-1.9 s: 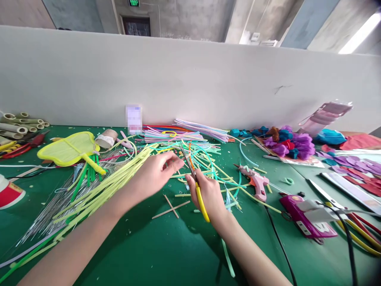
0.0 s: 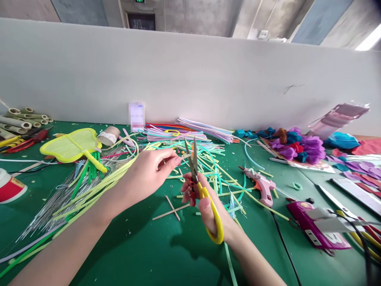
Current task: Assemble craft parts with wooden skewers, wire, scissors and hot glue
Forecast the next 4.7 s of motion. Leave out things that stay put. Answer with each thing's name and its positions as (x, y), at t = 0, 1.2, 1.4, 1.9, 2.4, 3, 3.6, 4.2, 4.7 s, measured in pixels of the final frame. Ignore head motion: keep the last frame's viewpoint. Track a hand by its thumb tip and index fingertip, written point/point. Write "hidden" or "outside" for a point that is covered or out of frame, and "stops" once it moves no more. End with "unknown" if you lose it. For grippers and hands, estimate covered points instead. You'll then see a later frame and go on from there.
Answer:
yellow and red handled scissors: (199, 186) (192, 188) (190, 188) (190, 186) (188, 180) stops
left hand: (181, 159)/(174, 170) (180, 167)/(175, 180) (178, 168)/(171, 182) (178, 166)/(170, 180) (176, 165)/(172, 177) (178, 165)/(174, 169) (172, 164)/(178, 168) (171, 165)/(176, 169) (174, 163)/(176, 167)
right hand: (200, 202)/(186, 181) (177, 182)/(181, 190) (172, 184)/(181, 191) (178, 178)/(186, 191) (176, 178)/(183, 185) (180, 178)/(186, 189) (175, 178)/(188, 188) (177, 178)/(188, 190) (175, 174)/(185, 188)

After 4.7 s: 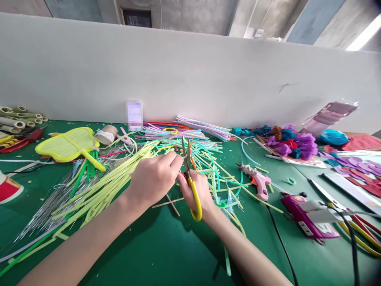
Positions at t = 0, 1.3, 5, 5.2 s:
yellow and red handled scissors: (190, 176) (190, 178) (186, 169) (186, 169)
long wooden skewer: (168, 203) (168, 203) hidden (192, 180)
left hand: (173, 159)/(175, 164) (173, 160)/(175, 165) (178, 189)/(181, 188) (175, 187)/(176, 189)
right hand: (174, 171)/(184, 185) (176, 173)/(185, 184) (226, 199)/(221, 209) (215, 164)/(209, 173)

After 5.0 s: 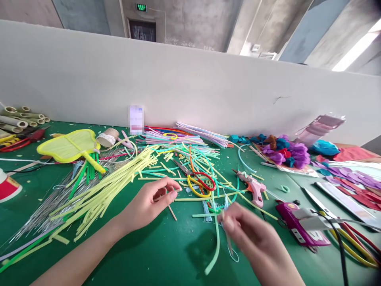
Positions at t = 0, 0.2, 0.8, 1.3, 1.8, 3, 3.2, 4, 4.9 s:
wooden skewer piece: hidden (159, 194) (161, 192) (160, 192) (162, 194) (167, 193) (169, 195) (165, 198) (152, 198)
long wooden skewer: hidden (191, 185) (197, 180) (202, 176) (200, 183) (188, 181) (183, 183) hidden hidden
left hand: (177, 193)/(180, 192) (174, 191)/(175, 194) (172, 192)/(178, 188) (170, 192)/(174, 190) (170, 192)/(175, 189) (170, 193)/(176, 192) (170, 195)/(176, 193) (169, 196)/(177, 194) (173, 198)/(172, 199)
right hand: (221, 203)/(217, 213) (212, 170)/(206, 179) (217, 171)/(214, 175) (192, 182)/(187, 179) (191, 186)/(185, 184) (188, 179)/(183, 185) (184, 181)/(179, 187) (169, 192)/(166, 204) (242, 181)/(259, 182)

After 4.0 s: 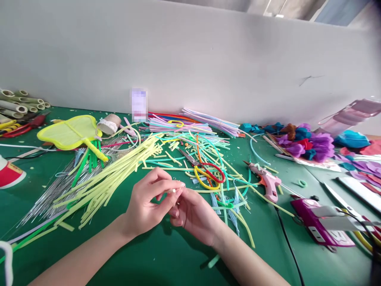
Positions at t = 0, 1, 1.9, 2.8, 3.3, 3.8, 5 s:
pink hot glue gun: (267, 179) (262, 173) (231, 152) (240, 157) (217, 169) stops
wooden skewer piece: (171, 191) (157, 188) (200, 163) (179, 158) (164, 178) stops
left hand: (177, 189)/(185, 187) (180, 190)/(179, 190) (219, 173)/(212, 169) (178, 160)/(183, 161) (158, 179)/(166, 176) stops
right hand: (176, 185)/(172, 197) (255, 173)/(274, 175) (223, 156)/(239, 163) (227, 165)/(248, 166) (210, 179)/(234, 174) (211, 180)/(236, 176) (213, 181)/(237, 176)

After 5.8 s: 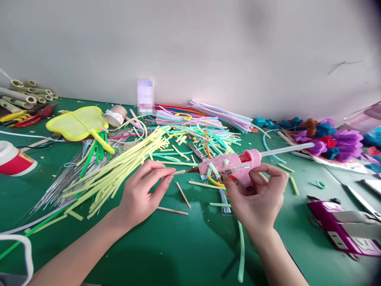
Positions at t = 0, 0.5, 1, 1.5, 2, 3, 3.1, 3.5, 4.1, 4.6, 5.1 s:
pink hot glue gun: (232, 166) (231, 165) (229, 165) (229, 165) (229, 165) (274, 171) stops
wooden skewer piece: (174, 173) (174, 173) (175, 174) (175, 174) (171, 171) (163, 163) (162, 163) (160, 165) (172, 177) stops
long wooden skewer: (170, 211) (170, 211) (170, 211) (170, 211) (170, 211) (170, 211) (163, 211) (181, 175) (217, 173) (213, 175) (212, 175)
left hand: (168, 176)/(177, 173) (167, 175)/(177, 173) (167, 176)/(177, 173) (168, 177)/(177, 174) (168, 175)/(175, 171) (156, 166)/(162, 163) (155, 165)/(161, 162) (154, 170)/(161, 167) (165, 180)/(173, 176) stops
right hand: (224, 178)/(253, 172) (223, 178)/(253, 172) (223, 178)/(252, 173) (223, 177)/(252, 172) (221, 178)/(251, 172) (226, 170)/(229, 172) (185, 204)/(184, 200) (187, 181)/(186, 187) (201, 174)/(203, 172) (198, 177)/(202, 175) (197, 177)/(202, 176)

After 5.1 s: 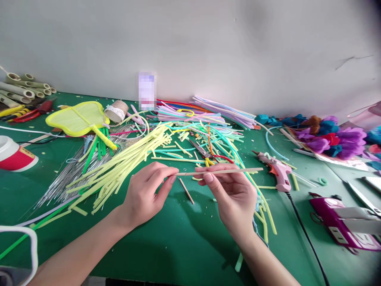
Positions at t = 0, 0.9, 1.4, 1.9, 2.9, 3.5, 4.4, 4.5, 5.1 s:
long wooden skewer: (223, 172) (223, 173) (224, 174) (223, 174) (217, 180) stops
right hand: (204, 174)/(209, 172) (204, 174)/(207, 173) (204, 176)/(209, 173) (205, 175)/(209, 174) (197, 181)/(196, 176) (197, 181)/(195, 177) (198, 180)/(195, 180) (199, 181)/(195, 180) (197, 179)/(191, 180)

